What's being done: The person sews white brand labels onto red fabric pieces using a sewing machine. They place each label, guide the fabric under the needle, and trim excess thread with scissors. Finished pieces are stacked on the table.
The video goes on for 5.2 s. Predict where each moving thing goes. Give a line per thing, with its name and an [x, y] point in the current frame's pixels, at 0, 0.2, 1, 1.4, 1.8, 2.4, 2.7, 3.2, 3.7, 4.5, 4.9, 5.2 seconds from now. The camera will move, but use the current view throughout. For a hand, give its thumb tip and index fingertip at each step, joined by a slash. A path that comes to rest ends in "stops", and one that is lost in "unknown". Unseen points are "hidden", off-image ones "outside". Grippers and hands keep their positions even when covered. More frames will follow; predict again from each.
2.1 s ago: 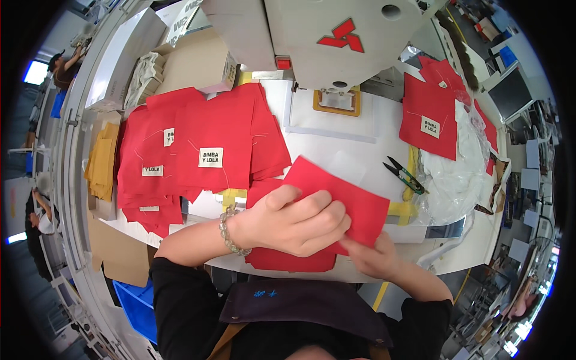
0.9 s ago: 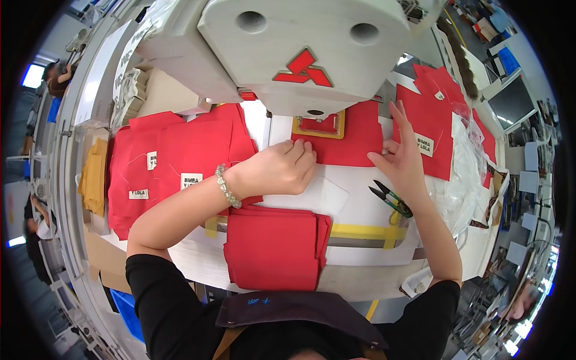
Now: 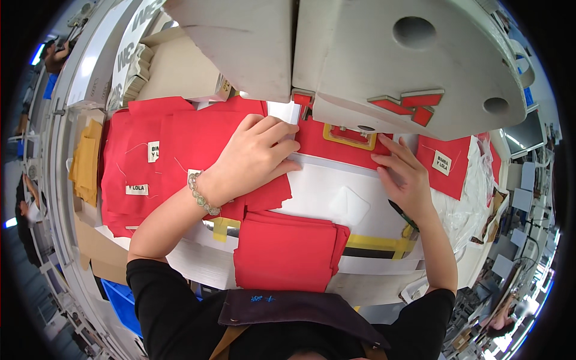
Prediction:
plain red fabric piece: [337, 144] [336, 144] [344, 146] [343, 147] [343, 147] [342, 146] [342, 147] [341, 131] stops
red fabric piece with label: [192, 147] [192, 147] [192, 147] [192, 147] [192, 147] [192, 147] [192, 147] [192, 147] [192, 147] [217, 185] [231, 170] [234, 181]
left hand: [291, 166]/[293, 149] [292, 165]/[291, 152] [292, 161]/[293, 147] [290, 161]/[294, 143] [287, 161]/[294, 143] [286, 161]/[290, 152] [284, 162]/[289, 152] [230, 179]/[230, 141] [195, 194]/[171, 151] [216, 227]/[186, 191] [184, 203]/[210, 169] [231, 208]/[220, 165]
right hand: [383, 168]/[377, 158] [382, 170]/[377, 159] [387, 183]/[383, 164] [390, 182]/[381, 164] [393, 183]/[383, 165] [387, 183]/[381, 168] [386, 185]/[381, 169] [387, 183]/[382, 168] [279, 197]/[269, 165] [262, 198]/[246, 171] [275, 214]/[253, 164] [289, 214]/[278, 152]

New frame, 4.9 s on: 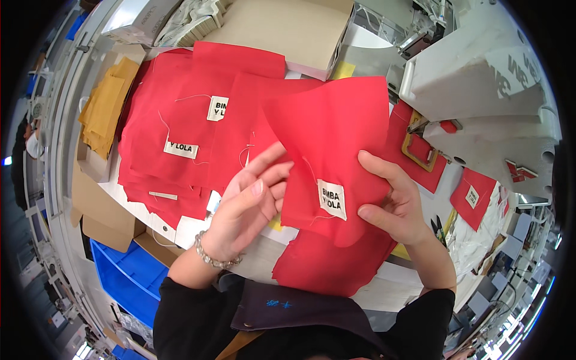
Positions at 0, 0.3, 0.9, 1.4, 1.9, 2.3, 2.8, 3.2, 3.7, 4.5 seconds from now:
red fabric piece with label: [333, 157] [325, 169] [326, 179] [328, 180] [328, 180] [330, 183] [331, 187] [222, 113] [214, 130] [215, 121]
bunch of labeled red fabric pieces: [256, 117] [256, 117] [256, 117] [256, 117] [256, 117] [256, 117] [256, 117] [256, 117] [256, 117] [315, 128]
left hand: [262, 181]/[284, 147] [313, 198]/[296, 146] [317, 206]/[293, 133] [319, 206]/[292, 133] [320, 207]/[293, 135] [321, 208]/[297, 138] [322, 209]/[297, 138] [206, 134]/[165, 89] [198, 140]/[165, 99] [181, 122]/[113, 103]
right hand: [359, 213]/[353, 158] [365, 215]/[373, 153] [369, 232]/[380, 166] [370, 234]/[380, 168] [370, 234]/[380, 169] [370, 231]/[384, 169] [368, 230]/[379, 171] [353, 205]/[333, 157] [364, 192]/[346, 171] [350, 193]/[350, 171]

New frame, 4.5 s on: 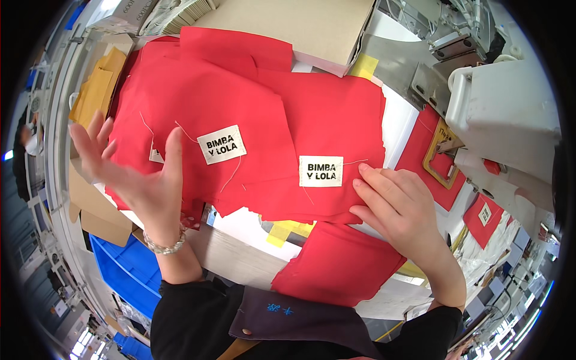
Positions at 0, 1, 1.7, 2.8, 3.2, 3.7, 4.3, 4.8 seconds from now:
bunch of labeled red fabric pieces: [328, 144] [327, 151] [301, 113] stops
left hand: [167, 126]/[80, 119] [279, 160]/[271, 160] [280, 164]/[282, 143] [313, 184]/[333, 169] stops
right hand: [360, 208]/[363, 185] [364, 212]/[399, 184] [380, 214]/[382, 200] [373, 185]/[358, 170] [371, 182]/[355, 169] [368, 181]/[356, 170] stops

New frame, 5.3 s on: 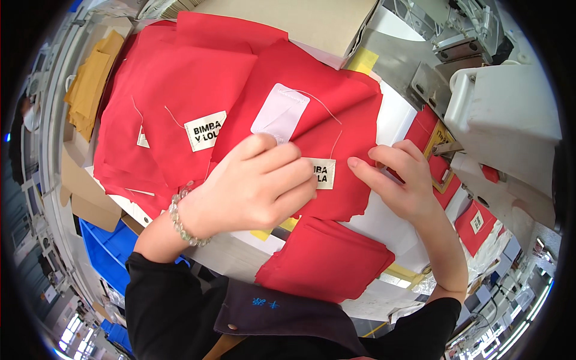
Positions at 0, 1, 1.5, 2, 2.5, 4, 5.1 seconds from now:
bunch of labeled red fabric pieces: [293, 101] [293, 104] [296, 102] [296, 104] [306, 109] [297, 107] [302, 116]
left hand: [297, 194]/[307, 178] [300, 212]/[298, 195] [301, 217]/[300, 194] [300, 178]/[298, 175] [259, 145]/[289, 127] [301, 217]/[302, 198] [250, 133]/[240, 134]
right hand: [365, 177]/[355, 164] [366, 189]/[370, 182] [373, 201]/[366, 189] [370, 189]/[379, 180] [356, 211]/[359, 199] [359, 205]/[356, 198] [358, 210]/[355, 200]

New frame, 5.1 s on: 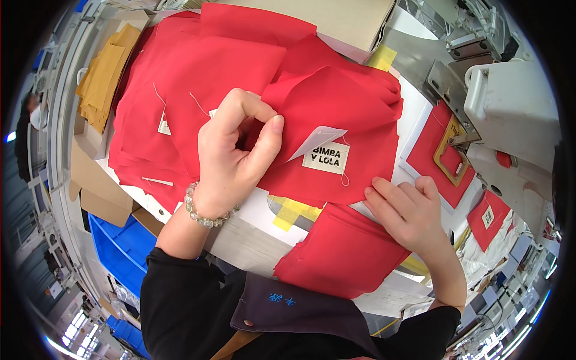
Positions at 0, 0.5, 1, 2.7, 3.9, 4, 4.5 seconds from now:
bunch of labeled red fabric pieces: [328, 106] [331, 110] [327, 107] hidden [316, 88] [312, 87] [311, 77]
left hand: [277, 122]/[268, 122] [288, 138]/[283, 139] [320, 187]/[323, 178] unknown
right hand: [377, 202]/[375, 192] [373, 194]/[376, 188] [373, 181]/[380, 177] [383, 198]/[380, 187] [364, 187]/[349, 174] stops

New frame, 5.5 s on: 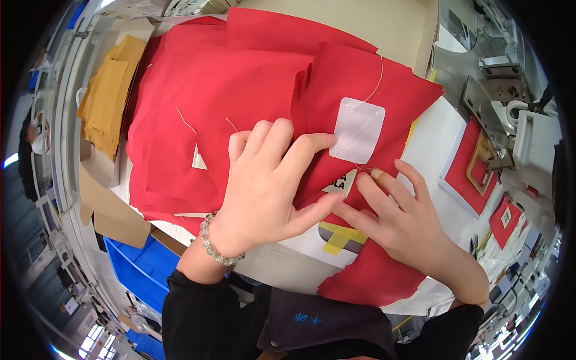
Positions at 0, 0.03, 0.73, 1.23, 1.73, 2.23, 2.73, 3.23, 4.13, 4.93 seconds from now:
bunch of labeled red fabric pieces: [360, 106] [360, 107] [360, 108] [361, 104] [355, 87] [355, 105] [352, 140] stops
red fabric piece with label: [353, 180] [352, 180] [356, 179] [358, 178] [362, 164] [391, 243] [395, 238] [390, 237] stops
left hand: [326, 192]/[327, 143] [332, 198]/[327, 143] [321, 192]/[326, 145] [321, 172]/[325, 143] [300, 151]/[317, 137] [292, 158]/[317, 133] [365, 286]/[378, 280] [365, 280]/[386, 283] [364, 277]/[383, 278] [360, 276]/[381, 280]
right hand: [369, 215]/[340, 202] [369, 217]/[339, 205] [377, 227]/[362, 206] [375, 219]/[367, 208] [401, 214]/[407, 206] [411, 287]/[413, 281] [407, 288]/[404, 283] [408, 285]/[403, 277] [403, 283]/[397, 276] [407, 279]/[398, 277]

